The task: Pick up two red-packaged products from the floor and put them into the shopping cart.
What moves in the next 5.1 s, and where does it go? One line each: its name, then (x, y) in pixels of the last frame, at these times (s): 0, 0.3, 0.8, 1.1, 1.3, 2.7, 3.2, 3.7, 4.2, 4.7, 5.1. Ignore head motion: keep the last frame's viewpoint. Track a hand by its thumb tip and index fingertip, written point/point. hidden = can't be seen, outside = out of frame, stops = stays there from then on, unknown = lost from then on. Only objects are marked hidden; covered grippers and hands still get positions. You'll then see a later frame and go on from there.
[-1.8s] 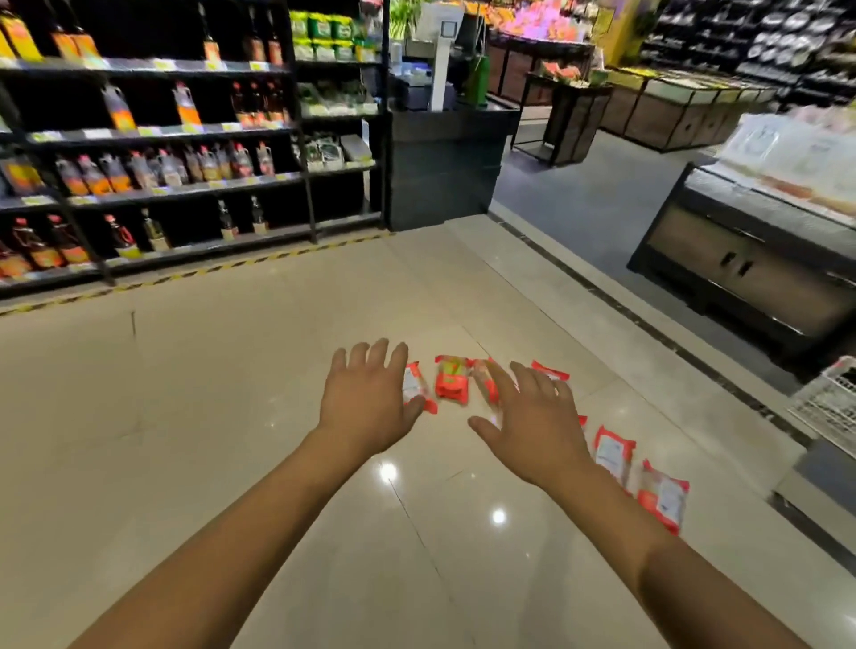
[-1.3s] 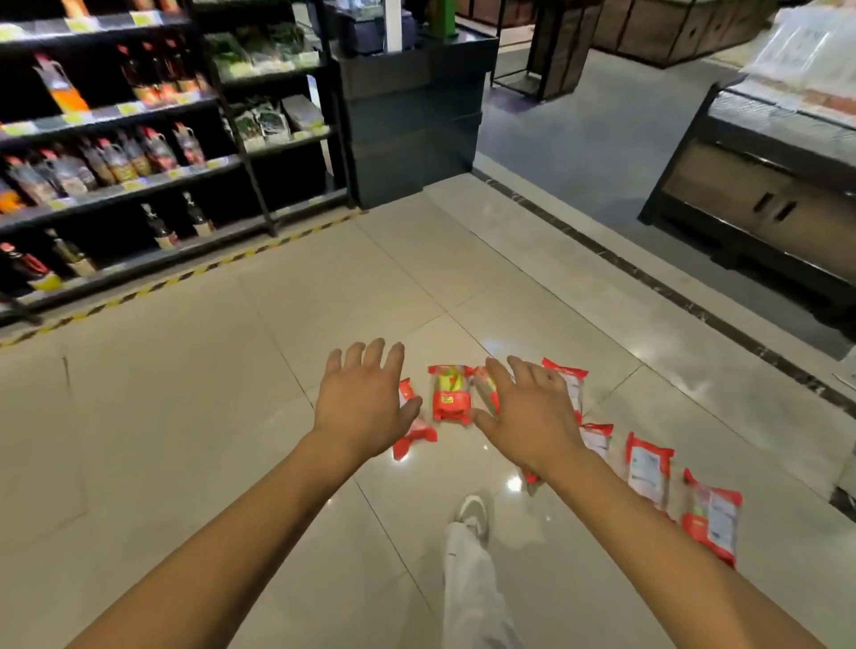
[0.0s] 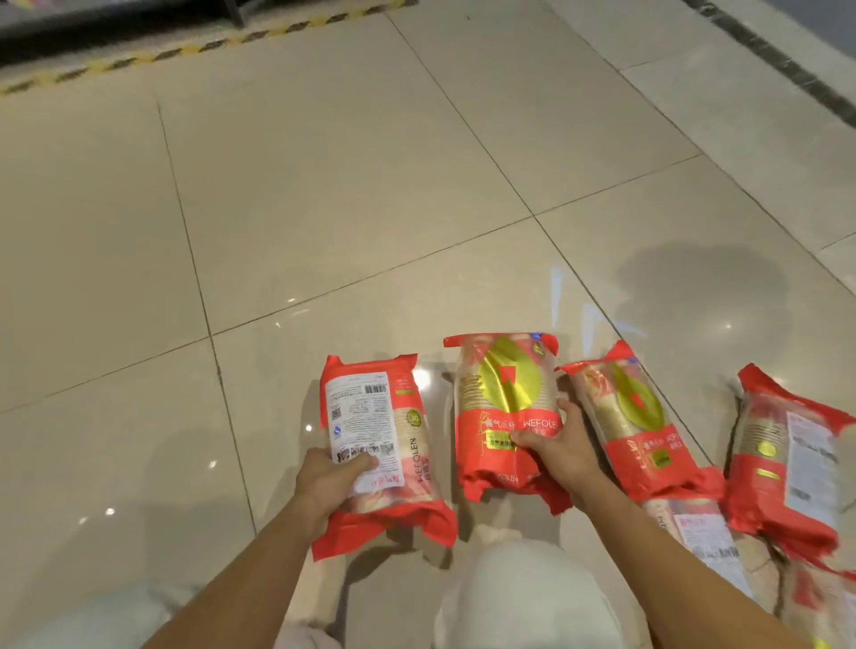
red pack of paper cups: (380, 452) outside hidden hidden hidden hidden hidden hidden hidden hidden hidden
red pack of paper cups: (507, 418) (601, 135) hidden hidden hidden hidden hidden hidden hidden hidden hidden
left hand: (380, 463)/(362, 457) outside unknown
right hand: (506, 439)/(546, 406) (661, 281)/(736, 142) unknown

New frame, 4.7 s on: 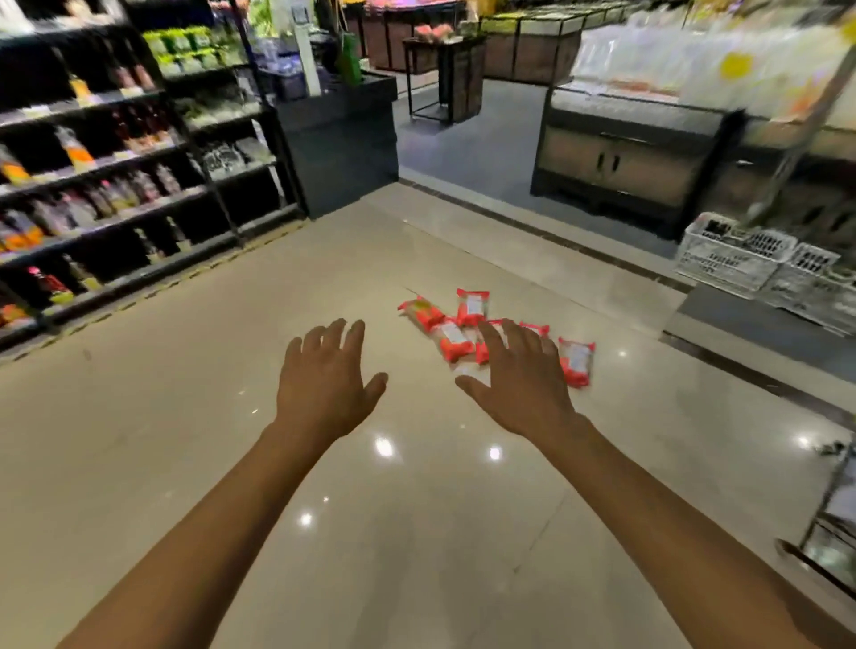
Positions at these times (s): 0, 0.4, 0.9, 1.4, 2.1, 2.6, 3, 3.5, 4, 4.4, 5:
red pack of paper cups: (421, 312) (421, 312) (421, 312) (421, 312) (424, 310) (412, 243) (370, 157) (281, 215) outside hidden hidden
red pack of paper cups: (471, 306) (471, 306) (471, 306) (471, 306) (470, 308) (458, 235) (414, 143) (311, 173) (125, 602) hidden hidden
left hand: (389, 371)/(360, 315) (423, 274)/(405, 240) (432, 200)/(419, 183) (437, 222)/(426, 216) (433, 307)/(417, 318) (419, 244)/(404, 250) (382, 161)/(358, 163) (312, 219)/(276, 228) outside unknown
right hand: (457, 377)/(484, 323) (469, 275)/(488, 245) (467, 202)/(482, 185) (466, 221)/(476, 218) (469, 312)/(482, 310) (461, 240)/(471, 233) (423, 152)/(428, 137) (331, 186)/(311, 159) (200, 564)/(89, 532) unknown

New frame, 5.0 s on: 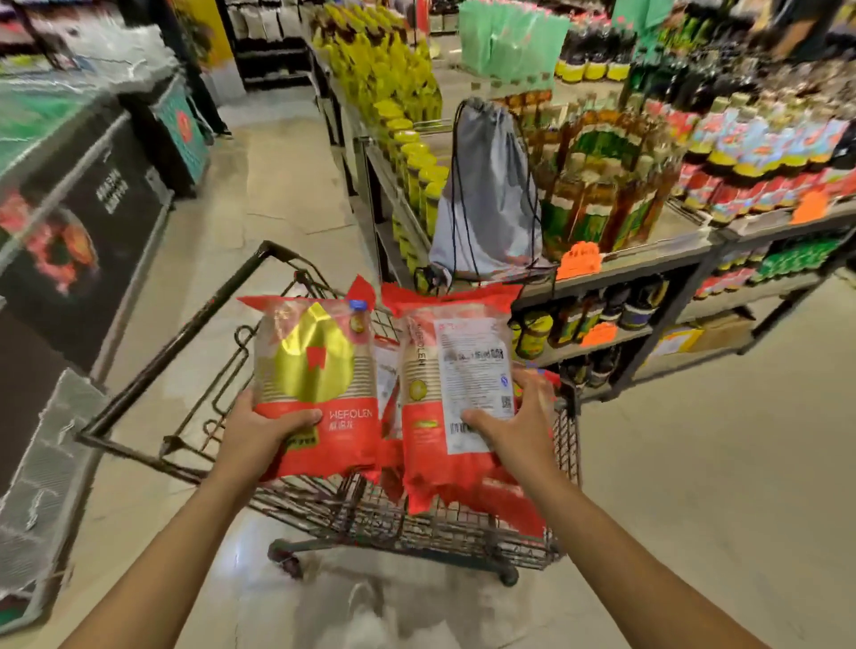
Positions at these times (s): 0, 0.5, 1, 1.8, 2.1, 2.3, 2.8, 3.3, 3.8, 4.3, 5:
red pack of paper cups: (316, 384) (348, 364) (357, 359) hidden hidden hidden hidden hidden hidden hidden hidden
red pack of paper cups: (455, 392) (427, 388) stops
left hand: (328, 419)/(294, 389) (345, 372)/(333, 369) (368, 361)/(362, 339) unknown
right hand: (466, 413)/(503, 376) (416, 389)/(452, 384) (448, 372)/(482, 370) unknown

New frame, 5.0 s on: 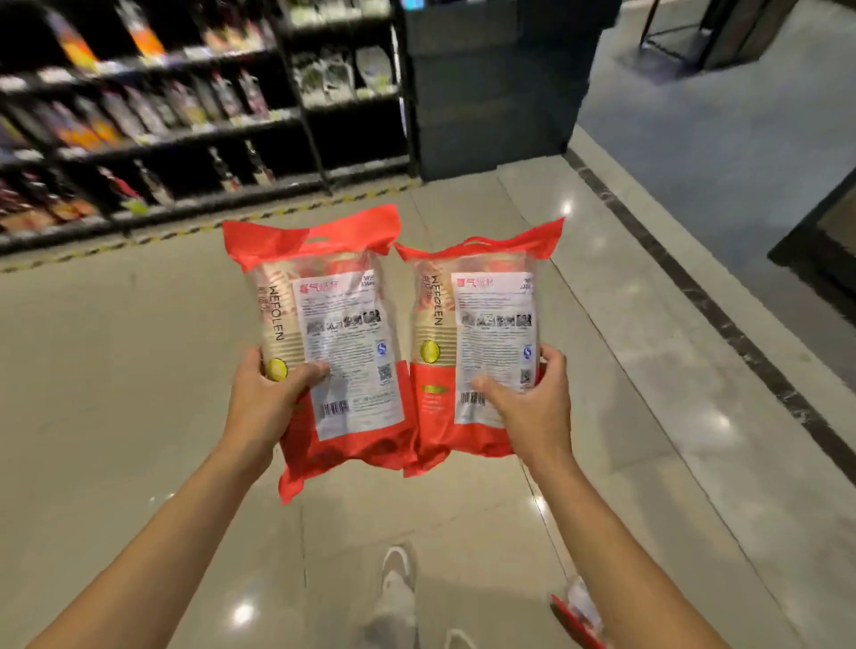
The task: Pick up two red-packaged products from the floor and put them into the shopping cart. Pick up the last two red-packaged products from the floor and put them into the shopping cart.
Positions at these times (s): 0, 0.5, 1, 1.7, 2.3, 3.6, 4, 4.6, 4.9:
red pack of paper cups: (332, 348) outside hidden hidden hidden hidden hidden hidden hidden
red pack of paper cups: (477, 345) outside hidden hidden hidden hidden hidden hidden hidden
right hand: (472, 384)/(521, 351) outside unknown

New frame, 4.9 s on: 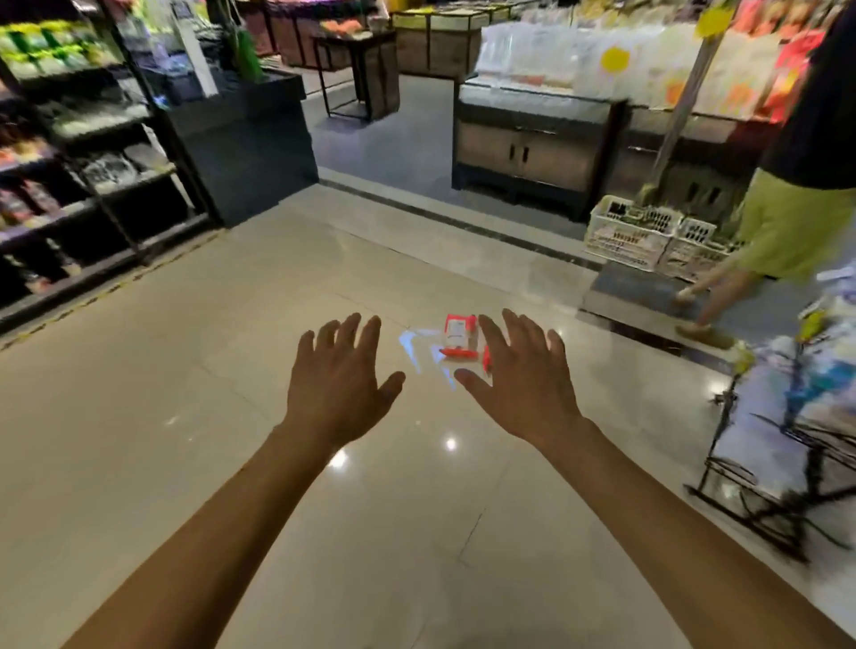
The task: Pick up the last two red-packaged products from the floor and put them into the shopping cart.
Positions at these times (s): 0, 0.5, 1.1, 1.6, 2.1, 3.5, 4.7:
red pack of paper cups: (460, 337) (460, 337) (460, 337) (460, 337) (456, 316) (251, 329) hidden
red pack of paper cups: (488, 357) (488, 357) (488, 357) (488, 357) (496, 327) (218, 308) hidden
left hand: (402, 369)/(373, 312) (430, 222)/(418, 195) (473, 230)/(464, 219) (464, 321)/(449, 324) (458, 314)/(446, 317) (269, 326)/(223, 366) unknown
right hand: (459, 369)/(485, 321) (464, 232)/(487, 212) (500, 234)/(512, 228) (502, 333)/(513, 329) (497, 323)/(506, 319) (265, 269)/(224, 236) unknown

